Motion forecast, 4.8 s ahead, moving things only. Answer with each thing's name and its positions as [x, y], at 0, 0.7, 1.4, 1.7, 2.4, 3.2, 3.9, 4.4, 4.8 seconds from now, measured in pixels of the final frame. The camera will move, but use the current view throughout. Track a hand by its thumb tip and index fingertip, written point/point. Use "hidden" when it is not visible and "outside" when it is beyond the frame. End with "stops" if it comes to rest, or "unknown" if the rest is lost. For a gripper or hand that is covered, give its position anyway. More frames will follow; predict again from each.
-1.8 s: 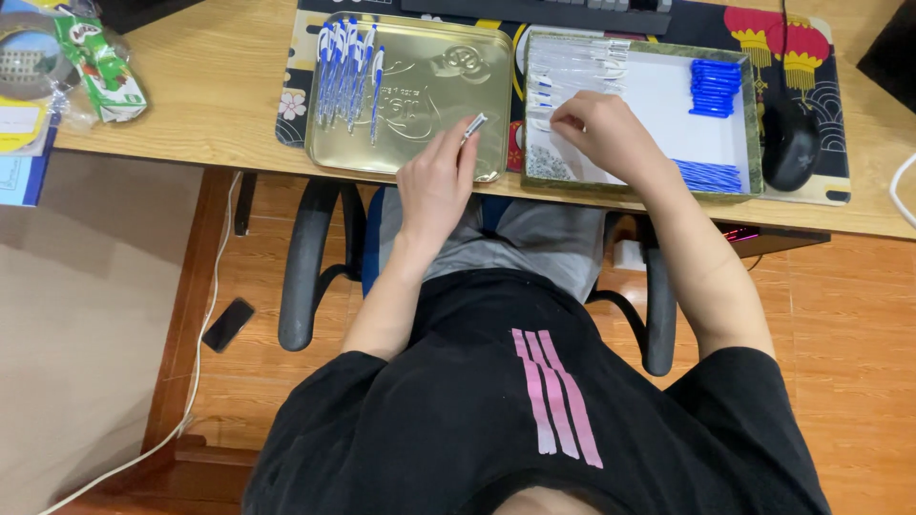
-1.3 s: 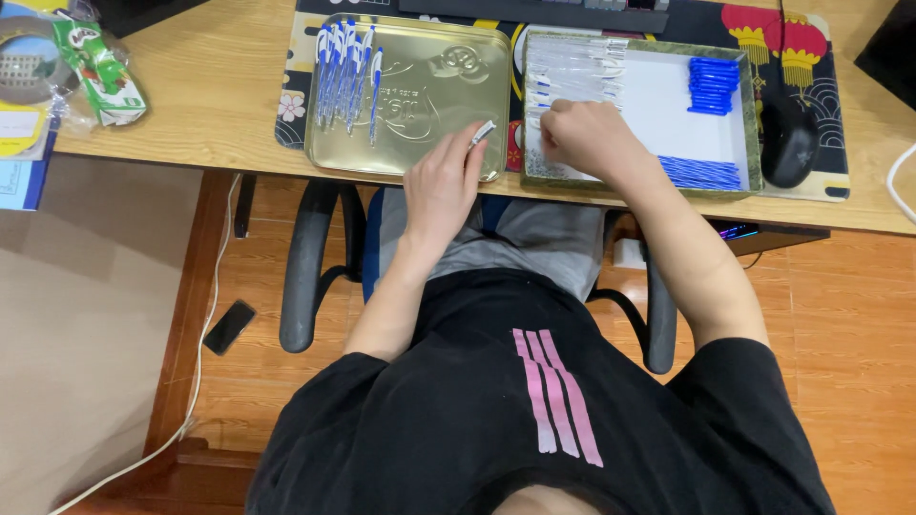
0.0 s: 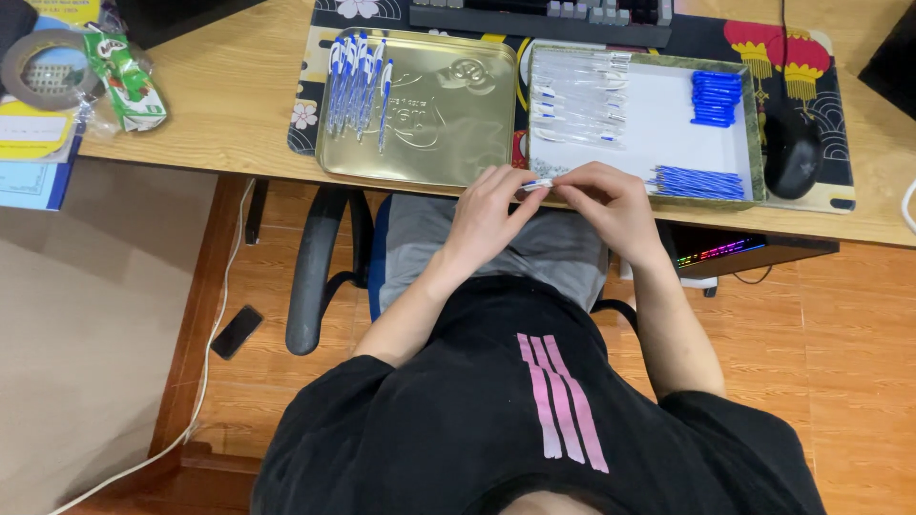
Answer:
clear pen barrel with white clip: [532, 186] [537, 189] [543, 186] [546, 186] [540, 185] [540, 190] [537, 207] [554, 225] [553, 222]
thin blue ink refill: hidden hidden hidden hidden hidden hidden [702, 172] [609, 216] [624, 201]
left hand: [543, 194]/[537, 183] [547, 197]/[541, 186] [554, 195]/[548, 185] [556, 190]/[549, 181] [549, 190]/[549, 177] [548, 192]/[554, 178] [562, 208]/[548, 204] [573, 225]/[574, 220] [569, 222]/[577, 210]
right hand: [562, 185]/[555, 181] [557, 190]/[553, 180] [679, 147]/[678, 142] [699, 162]/[698, 163] [710, 171]/[704, 171] [714, 171]/[704, 172] [682, 182]/[675, 174] [621, 218]/[617, 213] [642, 193]/[635, 198]

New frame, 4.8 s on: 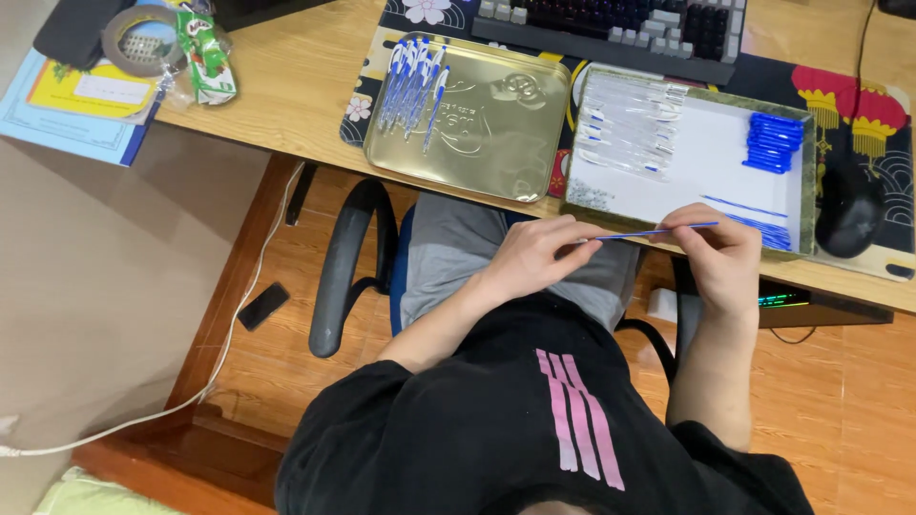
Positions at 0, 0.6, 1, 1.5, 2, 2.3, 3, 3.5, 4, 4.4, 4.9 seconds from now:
clear pen barrel with white clip: [578, 242] [574, 232] [573, 227] [564, 213] [560, 206] [541, 193] [539, 216] [553, 201] [570, 228] [562, 231] [564, 222]
blue pen grip tip: hidden hidden hidden hidden hidden hidden hidden [770, 169] [620, 229] [614, 225] [599, 217]
left hand: [594, 244]/[604, 234] [597, 239]/[592, 227] [595, 235]/[591, 222] [584, 215]/[585, 209] [563, 184]/[569, 171] [532, 163]/[529, 153] [559, 190]/[562, 180] [570, 203]/[576, 192] [595, 230]/[602, 215] [593, 231]/[598, 219] [591, 221]/[599, 205]
right hand: [673, 227]/[666, 230] [652, 228]/[647, 227] [673, 205]/[674, 177] [757, 172]/[760, 171] [700, 173]/[693, 170] [687, 182]/[680, 178] [759, 172]/[763, 166] [749, 167]/[752, 163] [632, 228]/[640, 221] [609, 227]/[618, 220] [603, 225]/[604, 207]

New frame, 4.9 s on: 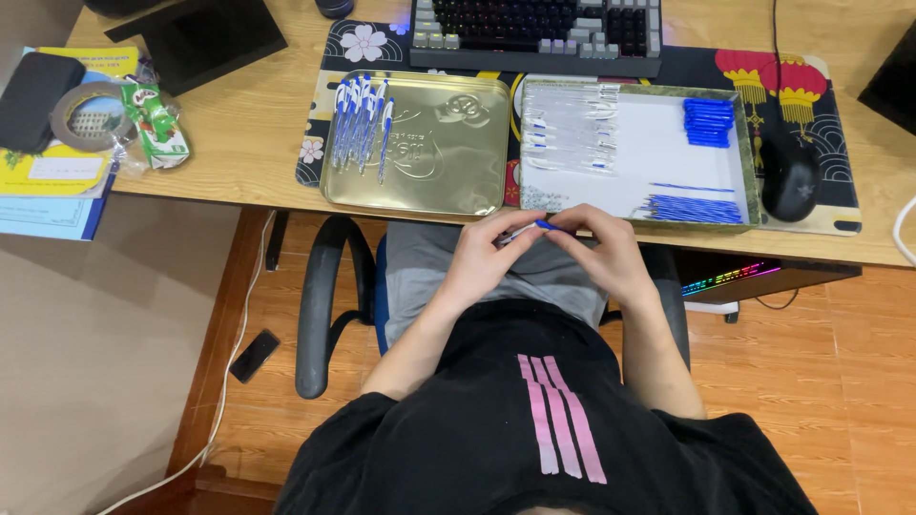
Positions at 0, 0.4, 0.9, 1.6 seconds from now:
blue pen grip tip: [548, 225] [567, 230] [560, 224] [559, 231]

